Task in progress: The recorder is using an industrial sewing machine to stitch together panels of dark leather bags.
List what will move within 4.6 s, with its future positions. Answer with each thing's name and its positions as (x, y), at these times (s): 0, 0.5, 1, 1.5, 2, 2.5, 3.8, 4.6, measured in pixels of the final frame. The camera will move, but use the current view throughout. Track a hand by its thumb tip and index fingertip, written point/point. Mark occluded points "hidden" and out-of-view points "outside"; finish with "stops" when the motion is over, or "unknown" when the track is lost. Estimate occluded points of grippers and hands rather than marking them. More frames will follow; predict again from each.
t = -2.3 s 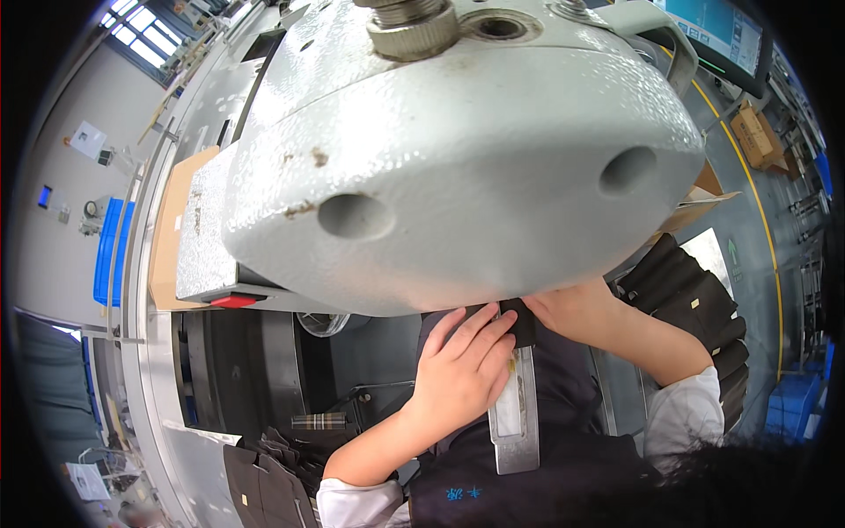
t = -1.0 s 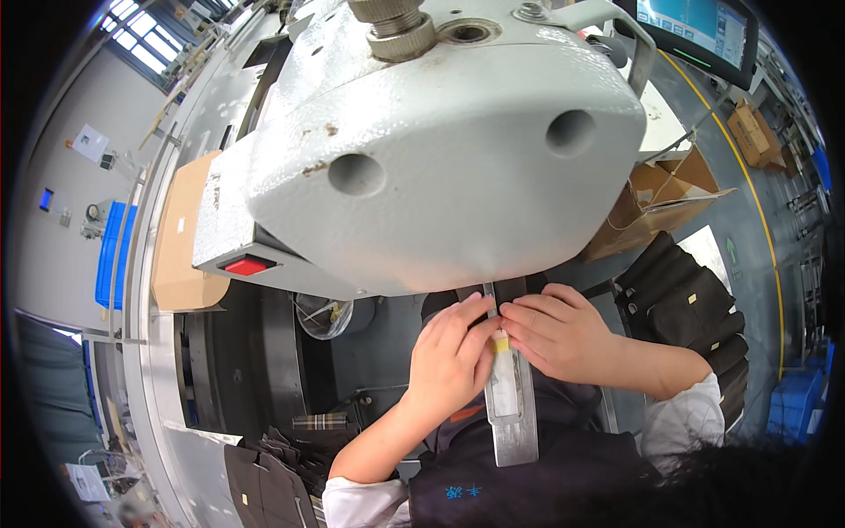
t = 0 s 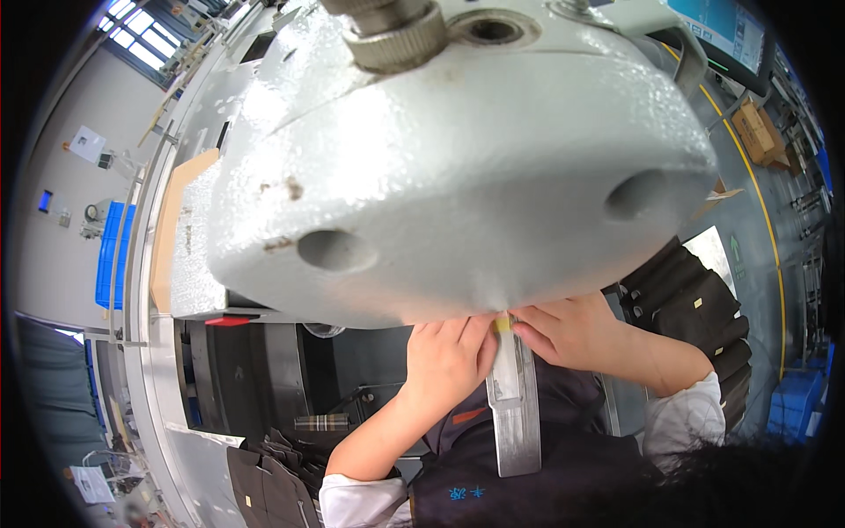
dark fabric panel with plaid lining: hidden hidden hidden (484, 344) (503, 448) (456, 504) (628, 377) (720, 348)
green thread snips: hidden (638, 135) (622, 128) (589, 314) (577, 351) (474, 386) (629, 136) (629, 136)
left hand: (483, 324)/(492, 308) (471, 292)/(473, 279) (468, 306)/(458, 297) (465, 374)/(466, 365) (482, 453)/(476, 452) (415, 526)/outside (543, 343)/(553, 341) (571, 372)/(579, 346)
right hand: (523, 325)/(516, 302) (523, 283)/(519, 265) (625, 140)/(623, 130) (580, 308)/(563, 313) (567, 343)/(567, 332) (491, 386)/(508, 356) (623, 365)/(591, 309) (728, 346)/(750, 337)

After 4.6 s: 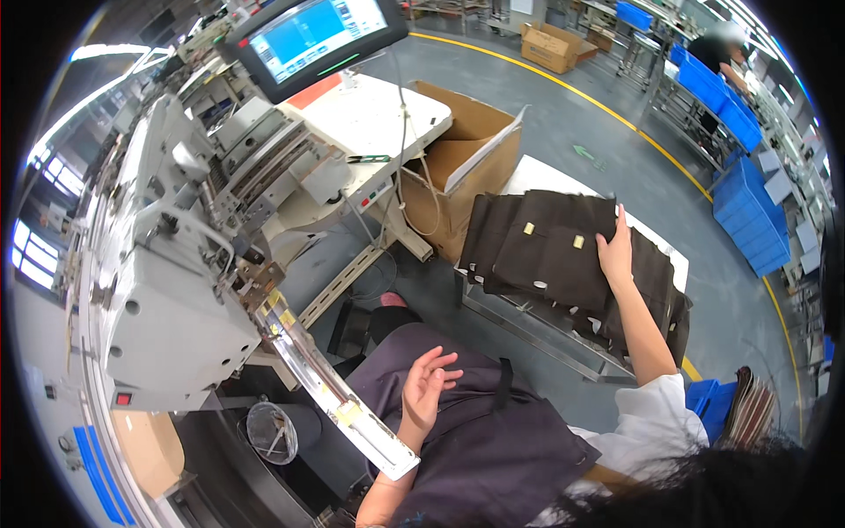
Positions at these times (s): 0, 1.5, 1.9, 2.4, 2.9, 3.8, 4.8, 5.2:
dark fabric panel with plaid and white lining: hidden (307, 402) (380, 397) (414, 412) (429, 423) (418, 385) (376, 350) (383, 357)
left hand: (437, 369)/(435, 345) (322, 452)/(319, 441) (415, 435)/(404, 433) (430, 453)/(422, 447) (439, 468)/(433, 460) (385, 437)/(385, 444) (367, 399)/(358, 408) (375, 402)/(359, 412)
right hand: (598, 233)/(613, 206) (335, 381)/(308, 381) (431, 428)/(405, 423) (469, 437)/(462, 435) (485, 450)/(482, 441) (357, 364)/(365, 355) (319, 316)/(306, 301) (323, 314)/(307, 300)

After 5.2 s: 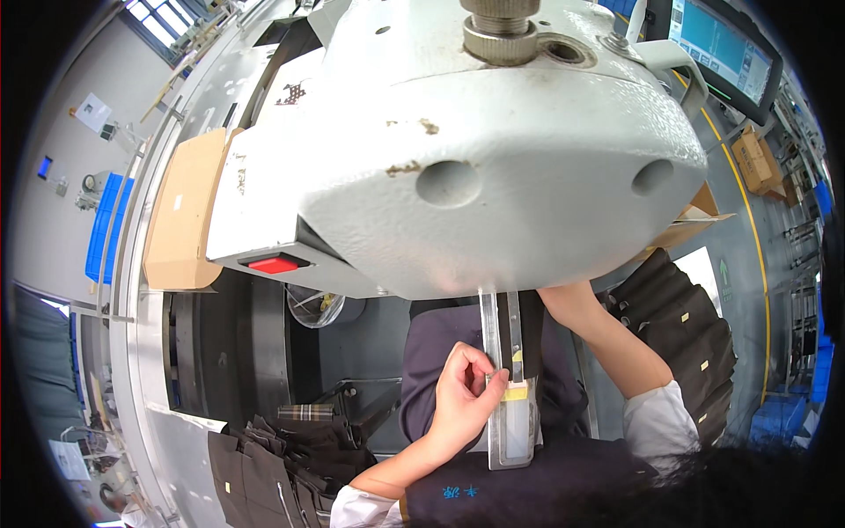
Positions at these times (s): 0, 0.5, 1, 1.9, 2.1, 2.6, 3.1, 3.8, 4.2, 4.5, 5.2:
dark fabric panel with plaid and white lining: (528, 330) (528, 333) (528, 336) (528, 338) (528, 337) (526, 343) (448, 360) (499, 325) (502, 324) (508, 325) (489, 339)
left hand: (507, 374)/(487, 372) (504, 367)/(486, 369) (502, 367)/(484, 369) (503, 368)/(483, 370) (498, 374)/(482, 368) (437, 419)/(446, 409) (410, 350)/(415, 342) (484, 276)/(483, 261) (482, 273)/(477, 263) (486, 307)/(489, 294) (466, 286)/(467, 275)
right hand: (528, 261)/(521, 234) (522, 265)/(528, 257) (522, 267)/(528, 261) (522, 269)/(527, 258) (524, 274)/(531, 258) (506, 393)/(496, 395) (478, 397)/(477, 382) (507, 381)/(498, 365) (500, 382)/(492, 364) (492, 392)/(498, 366) (506, 332)/(503, 315)

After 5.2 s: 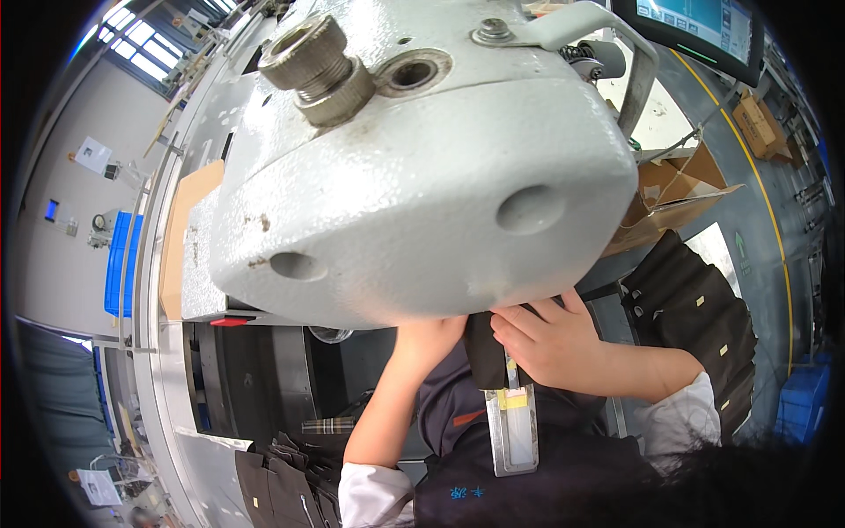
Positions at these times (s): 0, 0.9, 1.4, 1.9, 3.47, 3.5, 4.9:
dark fabric panel with plaid and white lining: (491, 346) (500, 344) (499, 343) (505, 331) (500, 328) (501, 327) (479, 320)
left hand: (465, 294)/(466, 283) (483, 329)/(493, 305) (483, 329)/(492, 308) (490, 354)/(490, 337) (485, 335)/(492, 313) (487, 336)/(493, 314) (469, 326)/(460, 307)
right hand: (508, 338)/(503, 321) (515, 357)/(513, 333) (516, 354)/(513, 330) (529, 369)/(528, 356) (517, 342)/(514, 324) (517, 338)/(514, 321) (629, 139)/(627, 129)

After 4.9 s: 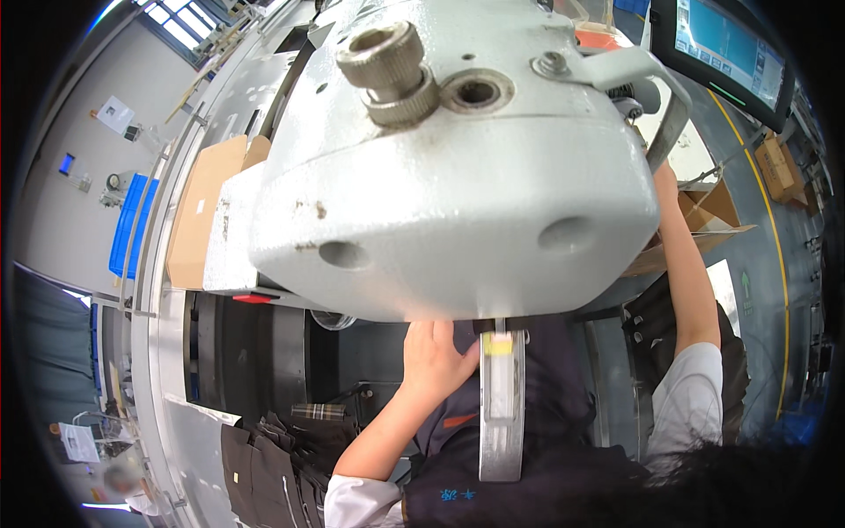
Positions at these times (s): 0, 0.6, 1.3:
dark fabric panel with plaid and white lining: (482, 326) (478, 441) (393, 465)
green thread snips: hidden (570, 353) (527, 361)
left hand: (471, 330)/(465, 311) (449, 489)/(446, 487) (319, 493)/(315, 489)
right hand: (650, 166)/(649, 156) (569, 362)/(569, 343) (520, 376)/(538, 353)

